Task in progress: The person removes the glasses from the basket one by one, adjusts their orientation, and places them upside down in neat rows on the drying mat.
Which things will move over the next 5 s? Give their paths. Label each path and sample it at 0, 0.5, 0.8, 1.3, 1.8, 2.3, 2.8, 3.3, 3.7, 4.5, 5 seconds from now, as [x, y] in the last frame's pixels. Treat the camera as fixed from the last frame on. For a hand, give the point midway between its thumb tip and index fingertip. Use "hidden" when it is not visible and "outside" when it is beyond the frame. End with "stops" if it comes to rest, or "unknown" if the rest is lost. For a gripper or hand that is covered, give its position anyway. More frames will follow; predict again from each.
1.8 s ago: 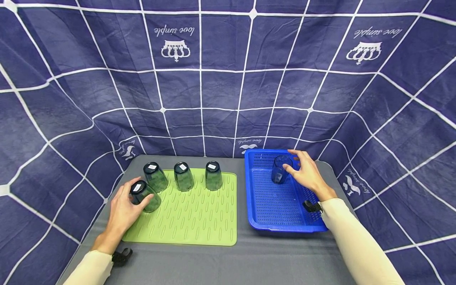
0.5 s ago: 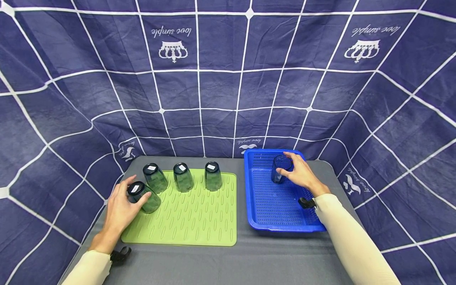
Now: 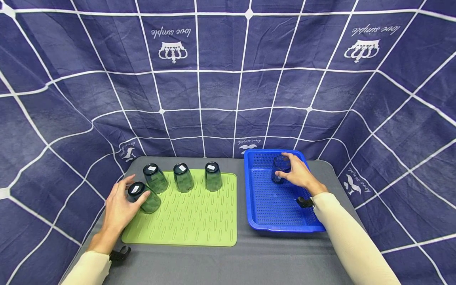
dark green translucent drinking glass: [281, 169] [281, 169] [282, 169] [283, 166] [280, 162] [278, 161] [271, 164] [262, 169] [256, 172] [244, 179] [238, 184]
left hand: [135, 186] [134, 186] [134, 186] [134, 183] [138, 178] [148, 177] [161, 179] [172, 180] [184, 180] [210, 186] [221, 189]
right hand: [278, 164] [279, 164] [280, 164] [282, 161] [281, 158] [279, 159] [274, 162] [266, 167] [261, 170] [251, 177] [246, 181]

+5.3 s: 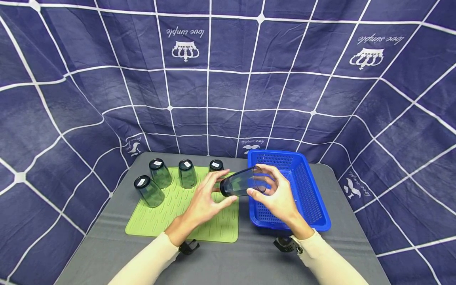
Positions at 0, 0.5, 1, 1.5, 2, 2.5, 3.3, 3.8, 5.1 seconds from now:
dark green translucent drinking glass: [242, 182] [239, 184] [238, 185] [236, 185] [233, 188] [228, 192] [219, 189] [213, 185] [192, 183]
left hand: [230, 186] [233, 188] [234, 188] [231, 188] [222, 185] [216, 184] [211, 180] [205, 176] [185, 175]
right hand: [250, 179] [250, 181] [250, 183] [249, 184] [242, 189] [235, 199] [228, 200] [235, 195] [257, 186]

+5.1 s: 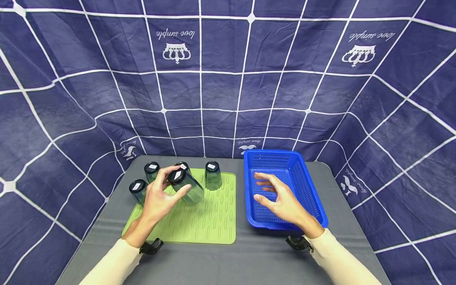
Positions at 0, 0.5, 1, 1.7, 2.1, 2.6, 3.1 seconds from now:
dark green translucent drinking glass: [187, 186] [182, 188] [180, 191] stops
left hand: [179, 178] [175, 180] [173, 182] stops
right hand: [252, 187] [259, 185] [264, 184] [272, 182] [274, 182] stops

